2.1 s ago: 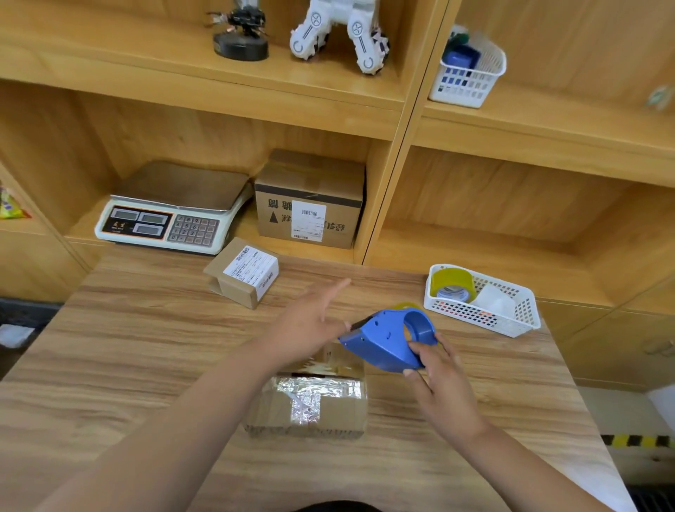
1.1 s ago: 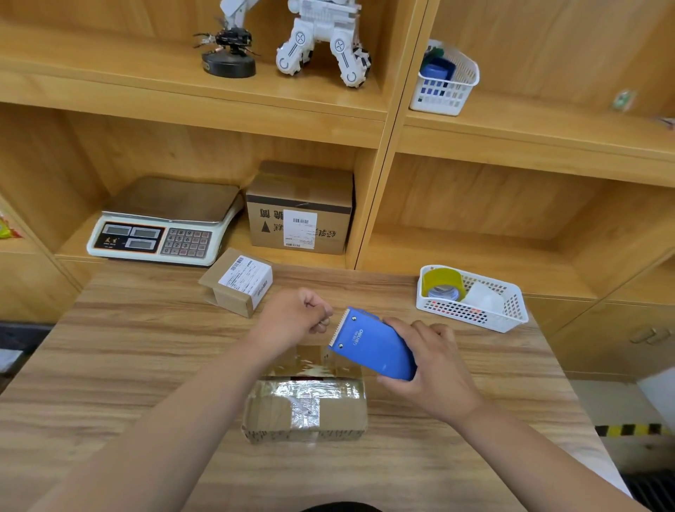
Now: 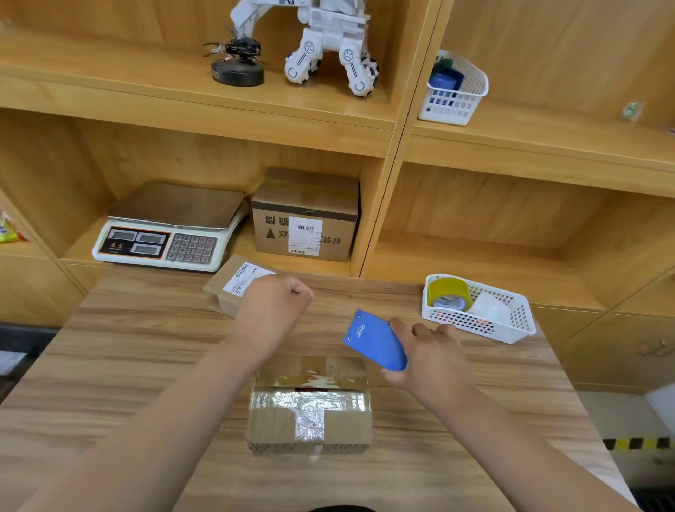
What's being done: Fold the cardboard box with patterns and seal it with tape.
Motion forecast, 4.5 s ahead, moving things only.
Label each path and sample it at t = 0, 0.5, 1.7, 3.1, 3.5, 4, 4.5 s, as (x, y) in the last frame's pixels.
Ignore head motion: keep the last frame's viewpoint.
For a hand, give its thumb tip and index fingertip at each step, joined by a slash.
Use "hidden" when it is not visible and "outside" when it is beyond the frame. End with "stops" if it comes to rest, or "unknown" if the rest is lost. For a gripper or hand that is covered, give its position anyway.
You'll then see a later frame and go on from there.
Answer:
blue tape dispenser: (377, 339) (381, 327) (433, 383) stops
left hand: (303, 290)/(310, 303) (333, 332)/(336, 338) (337, 321)/(345, 312) (316, 364)/(315, 368) (318, 360)/(308, 334) (324, 360)/(315, 337) (324, 360)/(319, 339)
right hand: (394, 381)/(399, 337) (385, 377)/(403, 342) (371, 344)/(369, 327) (363, 364)/(370, 349) (371, 361)/(373, 343) stops

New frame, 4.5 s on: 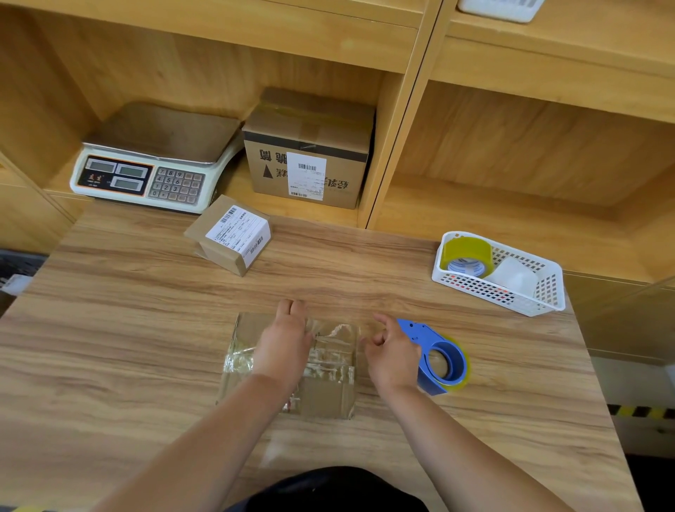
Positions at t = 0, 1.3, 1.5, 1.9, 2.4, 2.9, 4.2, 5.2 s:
left hand: (307, 328)/(304, 304) (339, 373)/(337, 322) (328, 355)/(311, 331) (317, 353)/(303, 329) (314, 361)/(306, 328) (310, 364)/(306, 316) (307, 363)/(313, 313) (310, 368)/(309, 324)
right hand: (364, 334)/(372, 312) (360, 335)/(371, 315) (360, 337)/(369, 322) (364, 337)/(371, 328) (342, 355)/(357, 323) (345, 364)/(356, 325) (319, 351)/(346, 321) (340, 360)/(353, 336)

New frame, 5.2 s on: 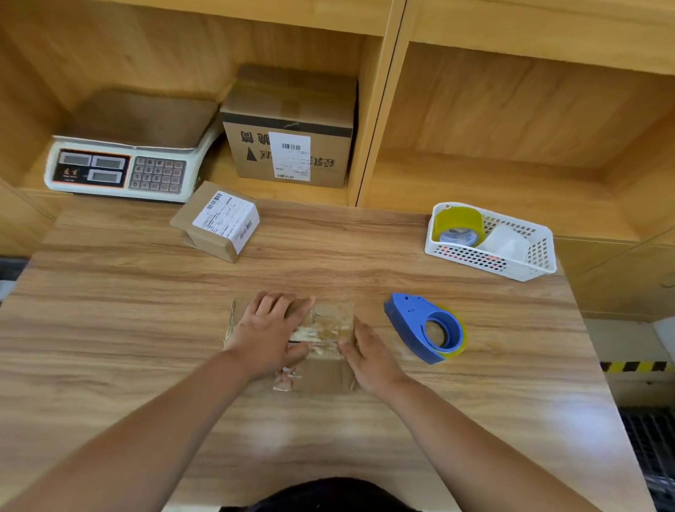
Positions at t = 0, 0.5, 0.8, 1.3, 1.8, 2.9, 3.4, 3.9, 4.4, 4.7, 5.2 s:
blue tape dispenser: (424, 327) (419, 315) (417, 314) (415, 295) (380, 326) (339, 327) (353, 335) (355, 329) (356, 341) stops
taped cardboard box with patterns: (294, 347) (309, 349) (307, 350) (305, 350) (314, 360) stops
left hand: (309, 346)/(305, 304) (337, 349)/(333, 298) (351, 344)/(329, 290) (367, 338)/(338, 286) (333, 319)/(325, 282) (270, 312)/(272, 316) (217, 323)/(215, 327) (204, 328)/(203, 333) (217, 330)/(219, 333) (218, 331)/(220, 333) (236, 337)/(234, 343)
right hand: (338, 336)/(349, 312) (413, 354)/(424, 323) (417, 342)/(429, 324) (438, 312)/(450, 293) (384, 370)/(406, 314) (342, 368)/(345, 319) (359, 381)/(355, 331) (351, 373)/(346, 323) (350, 381)/(353, 337) (347, 380)/(348, 334) (345, 378)/(349, 337)

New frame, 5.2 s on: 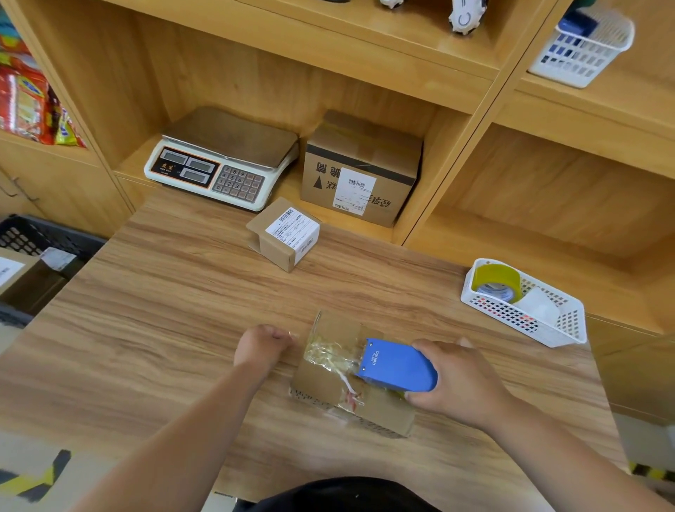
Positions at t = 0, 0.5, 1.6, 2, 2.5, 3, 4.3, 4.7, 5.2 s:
blue tape dispenser: (398, 365) (395, 366) (405, 364) (465, 389) (478, 400) (460, 402) (427, 363) (362, 317) (322, 303)
taped cardboard box with patterns: (350, 377) (350, 377) (350, 378) (352, 374) (354, 374) (354, 374) (338, 357) (324, 354) (294, 352)
left hand: (293, 337)/(291, 342) (297, 341)/(299, 340) (331, 394)/(346, 314) (335, 391)/(344, 312) (338, 391)/(344, 311) (336, 390)/(345, 311) (325, 320)/(311, 293) (329, 328)/(320, 261) (302, 338)/(307, 240)
right hand: (403, 389)/(407, 354) (400, 392)/(404, 354) (410, 387)/(417, 351) (469, 412)/(469, 373) (484, 430)/(484, 394) (467, 430)/(467, 395) (432, 397)/(432, 353) (366, 344)/(372, 299) (324, 321)/(313, 257)

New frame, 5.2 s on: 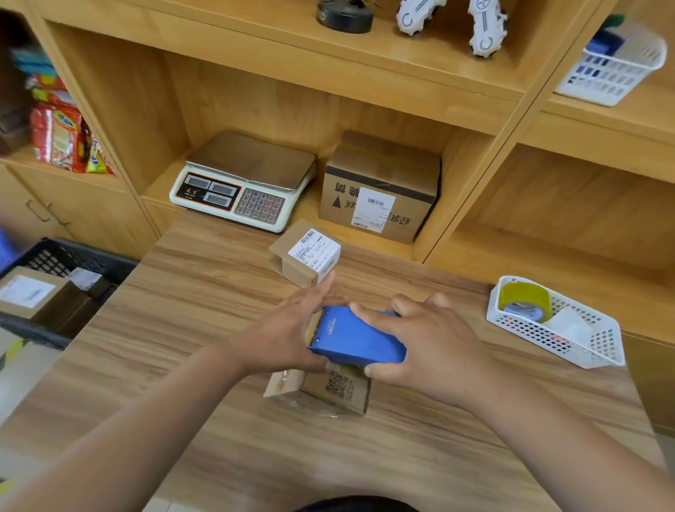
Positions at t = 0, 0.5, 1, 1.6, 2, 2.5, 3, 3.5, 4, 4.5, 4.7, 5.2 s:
blue tape dispenser: (356, 338) (350, 333) (408, 352) (444, 366) (461, 350) (442, 367) (440, 369) (448, 388) (434, 374) (460, 379) (481, 381) (406, 382)
taped cardboard box with patterns: (322, 380) (310, 375) (309, 358) (310, 357) (312, 357) (311, 357) (328, 362) (369, 362) (338, 361) (354, 366) (389, 379) (378, 406)
left hand: (334, 371)/(336, 270) (308, 361)/(323, 287) (294, 359)/(310, 302) (289, 358)/(310, 302) (296, 363)/(311, 300) (290, 359)/(312, 300) (316, 367)/(327, 298) (404, 366)/(366, 293) (373, 371)/(331, 294) (390, 376)/(357, 301) (401, 374)/(373, 307) (323, 398)/(338, 330)
right hand: (359, 357)/(346, 290) (358, 352)/(338, 289) (414, 373)/(401, 319) (460, 401)/(432, 341) (481, 391)/(459, 311) (460, 397)/(440, 346) (445, 403)/(424, 348) (460, 427)/(441, 366) (443, 405)/(430, 341) (471, 411)/(457, 344) (491, 414)/(475, 349) (420, 411)/(399, 348)

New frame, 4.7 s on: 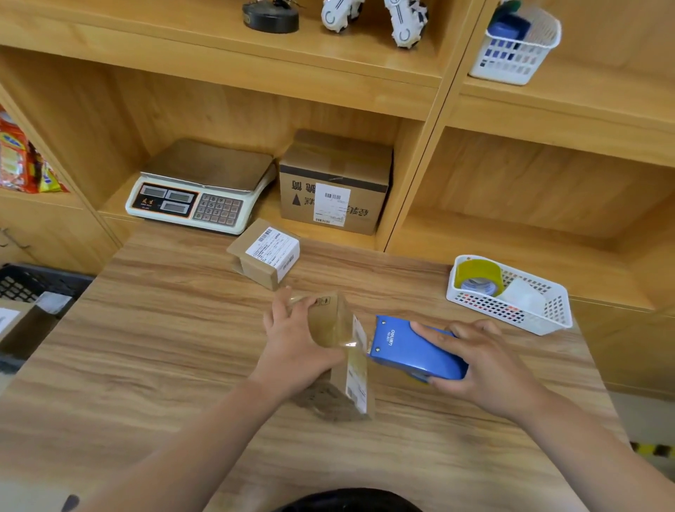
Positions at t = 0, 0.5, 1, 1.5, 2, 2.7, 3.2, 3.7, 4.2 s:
blue tape dispenser: (417, 348) (348, 358) (344, 360) (367, 359) (471, 361) (459, 375) (444, 373) (394, 351) (332, 332)
taped cardboard box with patterns: (332, 357) (327, 385) (342, 392) (345, 389) (350, 377) (353, 377) (347, 376) (310, 365) (279, 359)
left hand: (342, 350)/(315, 291) (273, 383)/(285, 317) (311, 402)/(307, 324) (310, 401)/(308, 328) (315, 397)/(317, 332) (315, 398)/(317, 331) (306, 397)/(309, 332) (263, 400)/(259, 331) (247, 364)/(242, 304)
right hand: (426, 378)/(411, 320) (362, 384)/(340, 327) (359, 379)/(333, 334) (377, 373)/(346, 332) (489, 392)/(452, 344) (477, 401)/(442, 351) (467, 412)/(429, 353) (411, 377)/(383, 322) (345, 342)/(313, 296)

